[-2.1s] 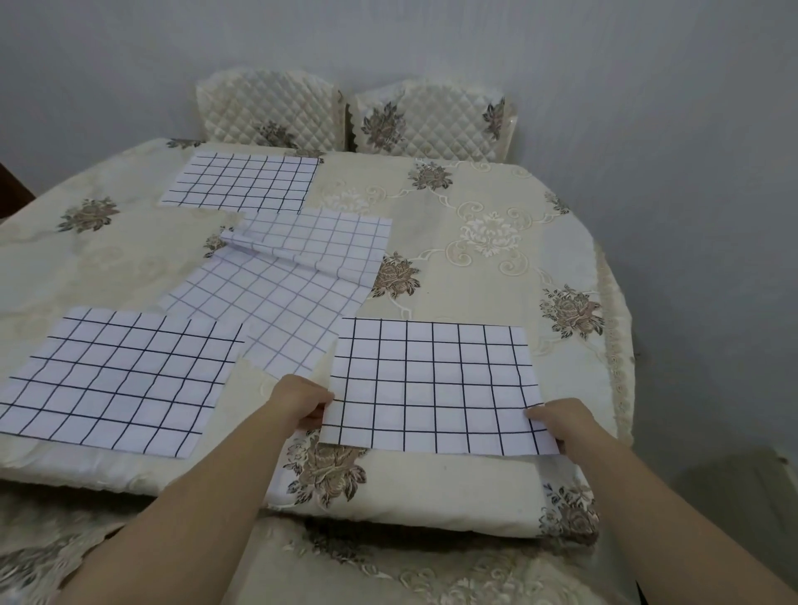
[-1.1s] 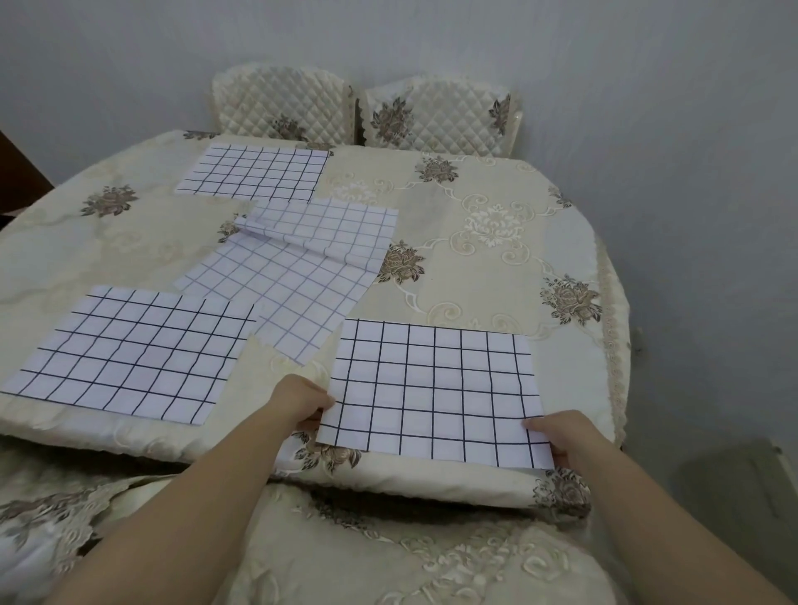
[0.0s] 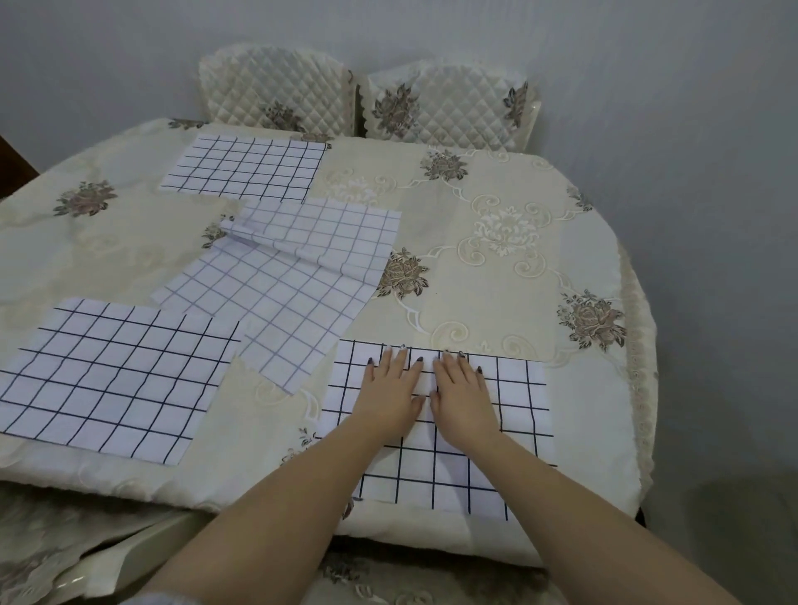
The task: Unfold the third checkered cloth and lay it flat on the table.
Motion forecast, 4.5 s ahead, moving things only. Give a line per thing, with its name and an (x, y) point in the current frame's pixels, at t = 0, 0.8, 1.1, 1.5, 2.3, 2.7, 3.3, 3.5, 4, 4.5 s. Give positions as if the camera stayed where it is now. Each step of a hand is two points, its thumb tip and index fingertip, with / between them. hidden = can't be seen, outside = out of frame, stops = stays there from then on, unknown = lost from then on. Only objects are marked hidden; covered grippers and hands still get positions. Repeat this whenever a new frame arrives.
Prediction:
left hand: (423, 390)/(417, 354) (384, 387)/(365, 348) (393, 391)/(389, 356) (411, 429)/(406, 394) (386, 419)/(354, 387) (516, 438)/(506, 421) (754, 559)/(733, 535) (790, 557)/(754, 517) (797, 502)/(767, 477) (770, 415)/(762, 412)
right hand: (434, 388)/(437, 357) (478, 397)/(495, 363) (459, 409)/(473, 376) (430, 438)/(453, 402) (486, 436)/(526, 414) (623, 479)/(617, 467) outside outside outside outside

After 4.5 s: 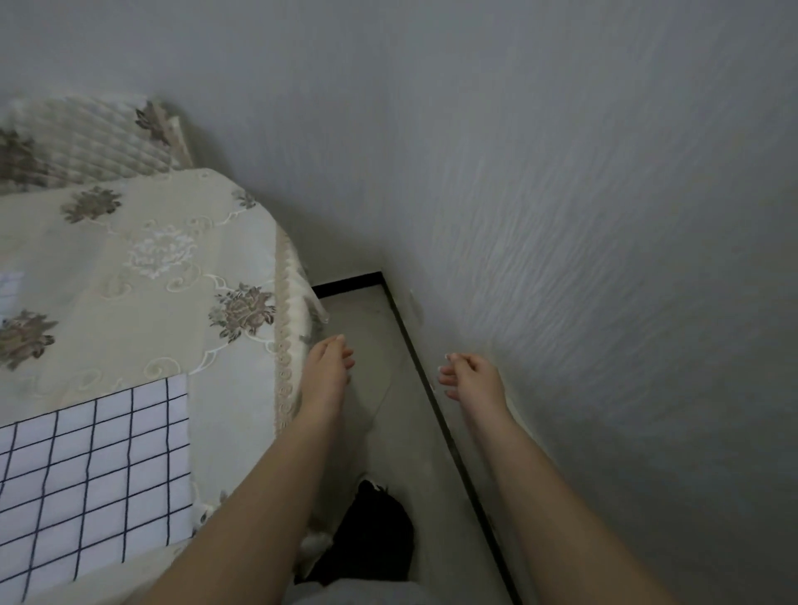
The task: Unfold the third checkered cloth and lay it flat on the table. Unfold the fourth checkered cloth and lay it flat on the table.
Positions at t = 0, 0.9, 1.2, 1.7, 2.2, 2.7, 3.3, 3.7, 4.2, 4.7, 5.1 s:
white checkered cloth: (9, 292) (9, 292) (9, 292) (9, 292) (9, 292) (9, 292) outside outside outside (15, 288) (44, 272)
left hand: (340, 340)/(344, 339) (225, 230)/(231, 234) (152, 255)/(157, 257) (104, 263)/(113, 269) (64, 299)/(70, 298) (9, 281)/(20, 279) (42, 279)/outside (74, 284)/(12, 292) (127, 275)/(73, 279) (170, 264)/(129, 267) (194, 261)/(156, 258)
right hand: (453, 357)/(445, 358) (317, 205)/(311, 209) (237, 209)/(232, 214) (165, 206)/(161, 214) (110, 241)/(106, 247) (57, 245)/(54, 253) (32, 279)/outside (58, 277)/(10, 282) (110, 264)/(69, 267) (159, 252)/(127, 257) (189, 244)/(156, 248)

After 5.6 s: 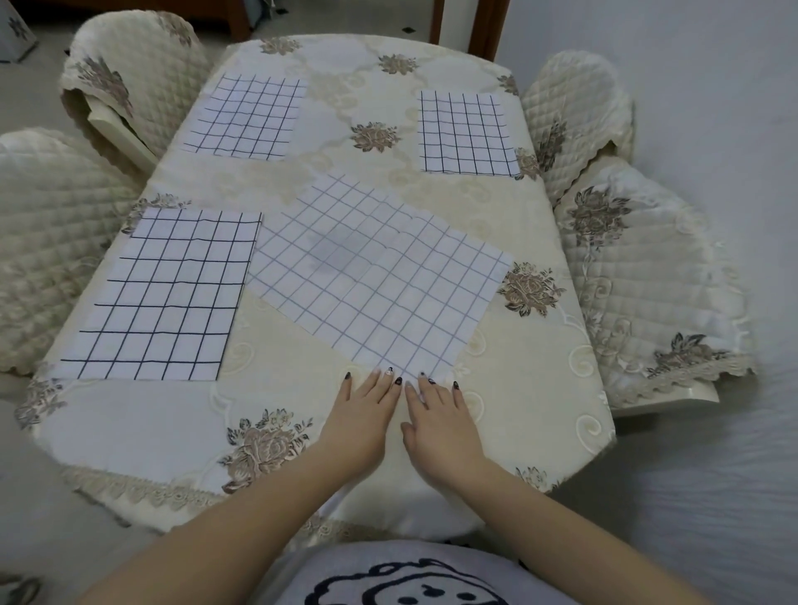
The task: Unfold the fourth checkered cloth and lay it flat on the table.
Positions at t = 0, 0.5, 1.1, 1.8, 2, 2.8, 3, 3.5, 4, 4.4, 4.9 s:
white checkered cloth: (378, 272) (380, 280) (379, 275) (379, 275) (380, 271) (370, 273) (375, 287) (375, 298) (381, 301) (376, 305) (374, 301)
left hand: (379, 413)/(397, 370) (390, 430)/(395, 389) (446, 395)/(417, 346) (417, 411)/(412, 381) (415, 400)/(412, 391) (334, 322)/(334, 332) (292, 296)/(310, 320) (281, 326)/(287, 334) (280, 294)/(289, 309) (282, 291)/(289, 307) (278, 286)/(283, 290)
right hand: (406, 420)/(409, 386) (423, 413)/(423, 378) (496, 276)/(511, 257) (504, 257)/(494, 244) (520, 257)/(502, 256) (487, 253)/(488, 258) (477, 250)/(477, 259) (471, 255)/(470, 264) (463, 271)/(459, 265) (455, 272)/(454, 273) (449, 261)/(451, 267)

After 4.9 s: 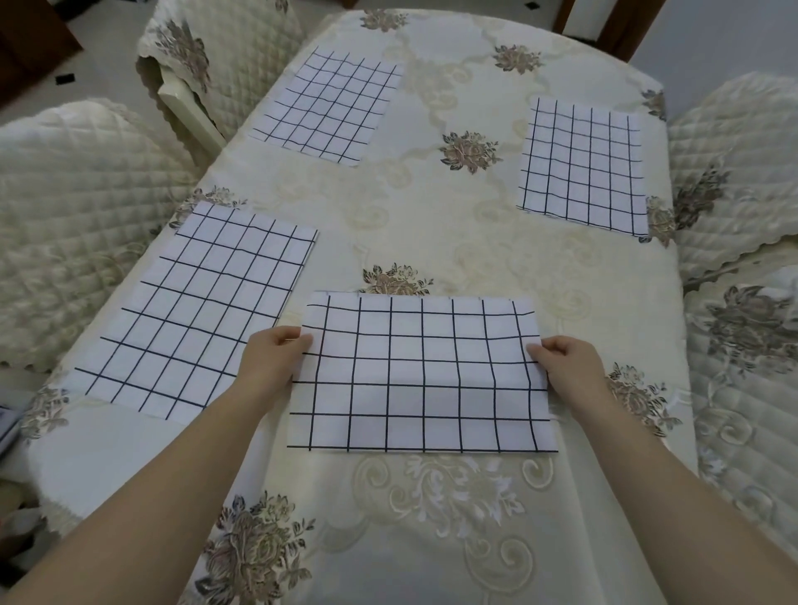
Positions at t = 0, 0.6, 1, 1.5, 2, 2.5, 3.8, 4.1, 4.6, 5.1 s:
white checkered cloth: (421, 371) (422, 371) (421, 370) (420, 371) (421, 380) (420, 380) (423, 377) (435, 402) (473, 427) (523, 425)
left hand: (312, 336)/(317, 343) (388, 381)/(393, 363) (395, 399)/(391, 373) (384, 415)/(374, 377) (366, 445)/(364, 395) (312, 437)/(312, 396) (307, 431)/(324, 451) (316, 400)/(336, 414) (337, 390)/(347, 409) (435, 439)/(422, 443)
right hand: (528, 345)/(528, 354) (442, 371)/(443, 357) (436, 389)/(443, 360) (443, 420)/(454, 389) (461, 446)/(467, 400) (512, 443)/(529, 405) (379, 427)/(374, 421) (409, 468)/(402, 465) (491, 502)/(484, 502) (583, 488)/(578, 494)

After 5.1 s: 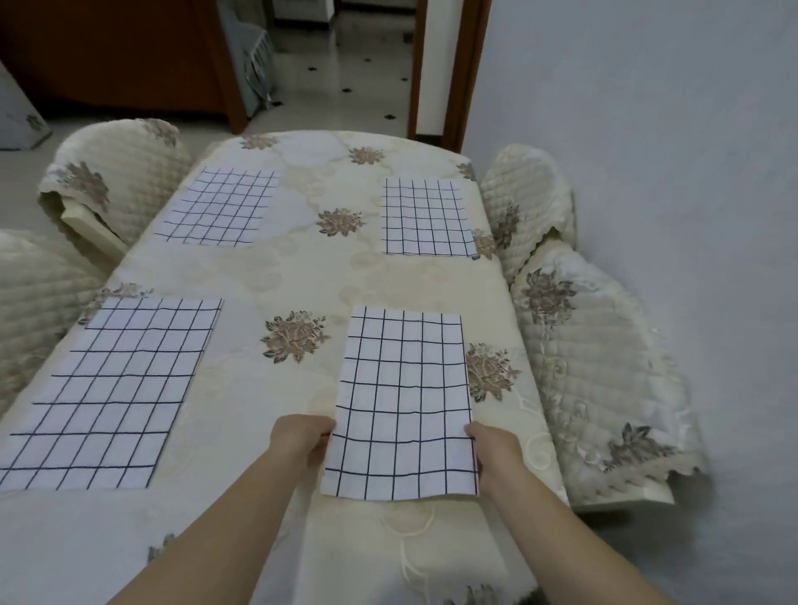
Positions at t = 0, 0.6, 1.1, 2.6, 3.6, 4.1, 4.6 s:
white checkered cloth: (403, 397) (427, 375) (441, 363) (445, 369) (432, 364) stops
left hand: (340, 429)/(332, 437) (377, 404)/(368, 401) (392, 388)/(383, 383) (387, 398)/(385, 394) (337, 391)/(348, 395) (199, 522)/(214, 512) outside
right hand: (460, 433)/(458, 439) (487, 396)/(488, 397) (502, 390)/(505, 389) (511, 397)/(512, 401) (478, 372)/(470, 379) (328, 429)/(320, 431) (210, 510)/(200, 512)

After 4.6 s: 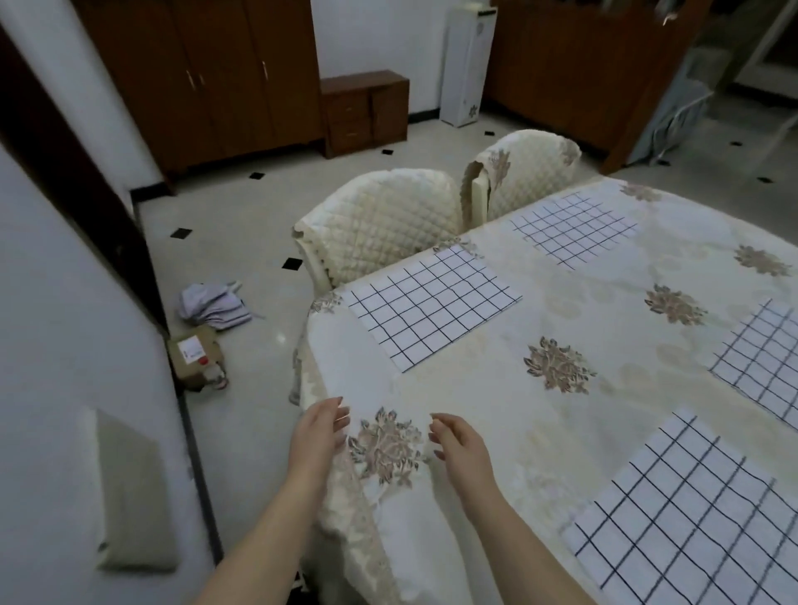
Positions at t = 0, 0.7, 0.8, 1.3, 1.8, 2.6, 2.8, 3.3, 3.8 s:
white checkered cloth: (434, 301) (434, 301) (434, 301) (434, 301) (434, 301) (428, 301) (428, 301) (438, 292) (445, 289)
left hand: (334, 403)/(347, 402) (265, 318)/(275, 320) (275, 313)/(285, 314) (334, 273)/(341, 276) (390, 262)/(398, 268) (393, 271)/(397, 269) (396, 273)/(398, 270) (409, 266)/(409, 259) (415, 260)/(416, 256)
right hand: (433, 424)/(427, 418) (339, 333)/(337, 329) (352, 332)/(349, 328) (383, 301)/(383, 296) (443, 315)/(447, 313) (452, 340)/(455, 343) (449, 341)/(450, 340) (457, 335)/(459, 332) (465, 329)/(467, 326)

